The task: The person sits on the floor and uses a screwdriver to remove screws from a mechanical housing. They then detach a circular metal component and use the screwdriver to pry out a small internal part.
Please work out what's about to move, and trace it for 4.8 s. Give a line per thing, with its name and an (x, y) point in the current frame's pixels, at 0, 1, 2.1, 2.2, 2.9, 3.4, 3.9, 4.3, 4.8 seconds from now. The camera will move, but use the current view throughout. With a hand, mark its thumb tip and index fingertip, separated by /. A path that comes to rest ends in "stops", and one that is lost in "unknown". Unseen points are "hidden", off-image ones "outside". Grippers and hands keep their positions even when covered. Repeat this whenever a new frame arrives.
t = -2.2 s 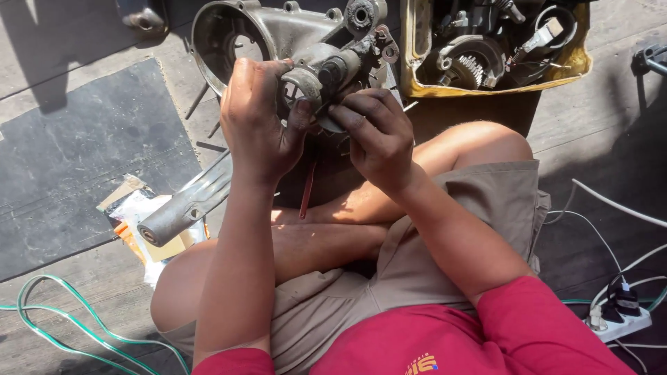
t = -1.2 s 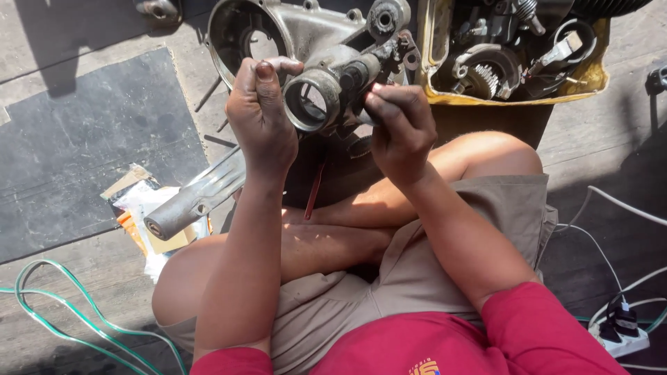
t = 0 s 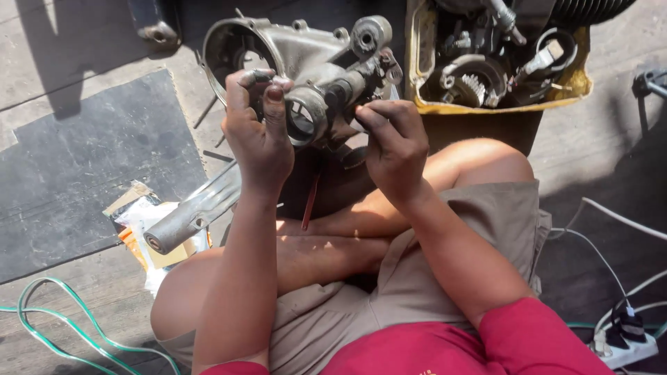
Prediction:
dark piece of sandpaper: (357, 121) (349, 110) (339, 71) (339, 63) (315, 73) (349, 99) (329, 126) (438, 96) (424, 90)
left hand: (275, 82)/(270, 72) (280, 87)/(280, 76) (276, 89)/(279, 83) (273, 90)/(275, 83) (270, 106)/(264, 97) (270, 114)/(280, 104) (269, 115)/(278, 117) (271, 105)/(269, 111) (269, 100)/(262, 91)
right hand: (360, 120)/(350, 109) (360, 111)/(352, 99) (342, 82)/(334, 70) (343, 78)/(335, 72) (326, 82)/(322, 79) (362, 116)/(344, 100) (371, 128)/(323, 132) (458, 107)/(454, 73) (434, 100)/(428, 79)

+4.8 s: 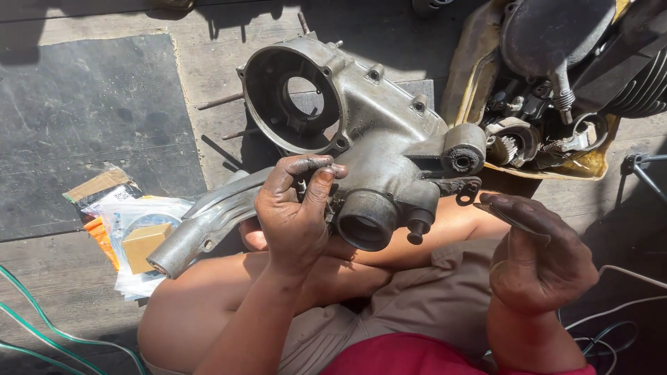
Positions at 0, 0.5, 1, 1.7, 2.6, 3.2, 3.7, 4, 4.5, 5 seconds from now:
dark piece of sandpaper: (511, 215) (536, 196) (442, 216) (408, 257) (408, 255) (428, 259) (434, 271) (404, 249) (433, 297) (358, 194)
left hand: (331, 175)/(323, 162) (316, 176)/(316, 170) (350, 196)/(349, 171) (379, 266)/(369, 236) (383, 256)/(366, 239) (372, 252)/(357, 211) (363, 262)/(356, 226) (359, 260)/(354, 225) (328, 250)/(326, 223) (229, 221)/(221, 205)
right hand: (515, 225)/(523, 211) (556, 215)/(576, 194) (444, 227)/(433, 211) (407, 260)/(410, 256) (407, 248)/(406, 255) (422, 248)/(427, 264) (432, 279)/(440, 272) (405, 264)/(408, 260) (427, 294)/(424, 280) (383, 205)/(373, 187)

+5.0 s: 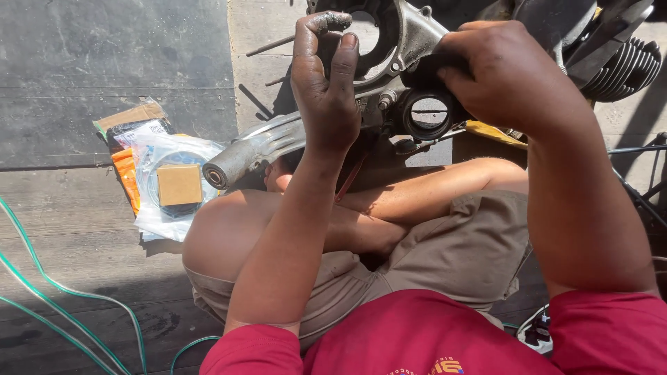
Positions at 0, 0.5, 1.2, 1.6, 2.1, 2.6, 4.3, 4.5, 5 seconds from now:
dark piece of sandpaper: (429, 71) (517, 151) (392, 164) hidden hidden hidden hidden hidden hidden
left hand: (347, 44)/(347, 24) (354, 42)/(361, 64) (388, 173)/(381, 183) (371, 107)/(369, 106) (361, 129)/(351, 135) (333, 157)/(326, 154) (399, 173)/(393, 162) (441, 201)/(446, 177) (471, 296)/(479, 295)
right hand: (453, 76)/(444, 64) (516, 167)/(538, 143) (397, 180)/(391, 176) (412, 202)/(419, 183) (438, 192)/(443, 181) (518, 71)/(526, 59) outside (511, 151)/(505, 148) (502, 250)/(494, 240)

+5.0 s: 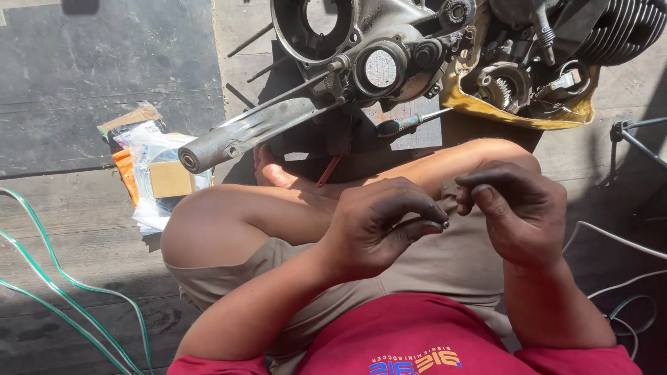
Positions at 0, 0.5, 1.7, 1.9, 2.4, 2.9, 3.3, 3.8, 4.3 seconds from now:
dark piece of sandpaper: hidden hidden hidden hidden (330, 132) (372, 195) (333, 253) (330, 165) (318, 143)
red-handled brush: (329, 170) (329, 170) (329, 170) (329, 170) (329, 170) (329, 170) (329, 170) (319, 170) (398, 202)
small metal screw: (445, 223) (442, 343) (386, 159) (384, 159) (410, 144) (386, 195) (379, 225) (345, 222) (347, 213)
left hand: (435, 228)/(437, 221) (417, 314)/(425, 317) (378, 163)/(381, 135) (376, 164)/(382, 147) (322, 141)/(321, 136) (374, 193)/(376, 185) (366, 227)/(368, 217) (353, 230)/(351, 215) (353, 222)/(350, 208)
right hand: (477, 190)/(467, 180) (423, 148)/(422, 131) (390, 160)/(394, 153) (388, 156)/(389, 157) (410, 131)/(407, 135) (383, 180)/(381, 185) (381, 220)/(379, 217) (324, 167)/(321, 165) (408, 224)/(407, 198)

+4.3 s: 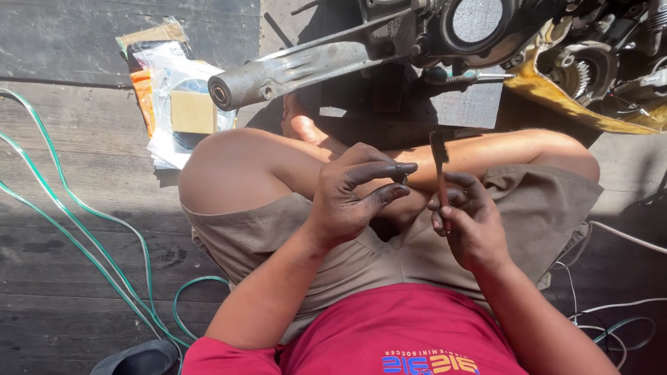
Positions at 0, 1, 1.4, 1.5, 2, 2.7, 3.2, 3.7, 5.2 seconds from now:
red-handled brush: (442, 182) (424, 187) (439, 141) (419, 169) (422, 108) (426, 111) stops
teal and black screwdriver: (463, 76) (463, 76) (463, 76) (463, 76) (463, 76) (475, 73) (624, 161) (600, 192) (570, 185)
small metal screw: (401, 178) (390, 169) (385, 160) (383, 158) (388, 165) (446, 85) (432, 146) (437, 187) hidden
left hand: (405, 189)/(406, 174) (385, 167)/(387, 170) (378, 154)/(380, 169) (380, 152)/(381, 167) (383, 159)/(381, 151) (438, 106)/(439, 90) (431, 149)/(434, 130) (447, 173)/(463, 136) (435, 165)/(462, 129)
right hand: (445, 208)/(448, 180) (426, 186)/(422, 175) (437, 151)/(435, 144) (425, 159)/(425, 151) (432, 121)/(440, 115) (440, 85)/(441, 61) (666, 177)/(660, 148) outside (577, 204)/(655, 171)

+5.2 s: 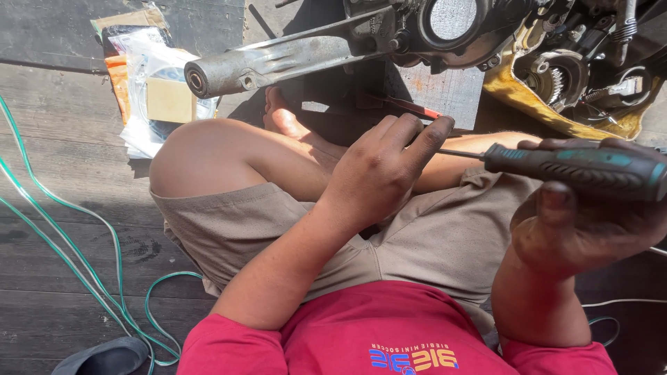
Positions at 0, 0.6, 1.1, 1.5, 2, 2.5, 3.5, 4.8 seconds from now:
teal and black screwdriver: (552, 165) hidden hidden hidden (381, 92) (613, 37) (504, 54) (492, 43)
small metal screw: hidden hidden hidden hidden hidden hidden (497, 31) (449, 48)
left hand: (420, 152)/(448, 115) (406, 114)/(397, 81) (403, 116)/(394, 84) (404, 114)/(392, 81) (455, 88)/(402, 42) (416, 113)/(379, 78) (387, 141)/(396, 122) (421, 138)/(422, 98)
right hand: (557, 188)/(631, 155) (597, 40)/(584, 6) unknown

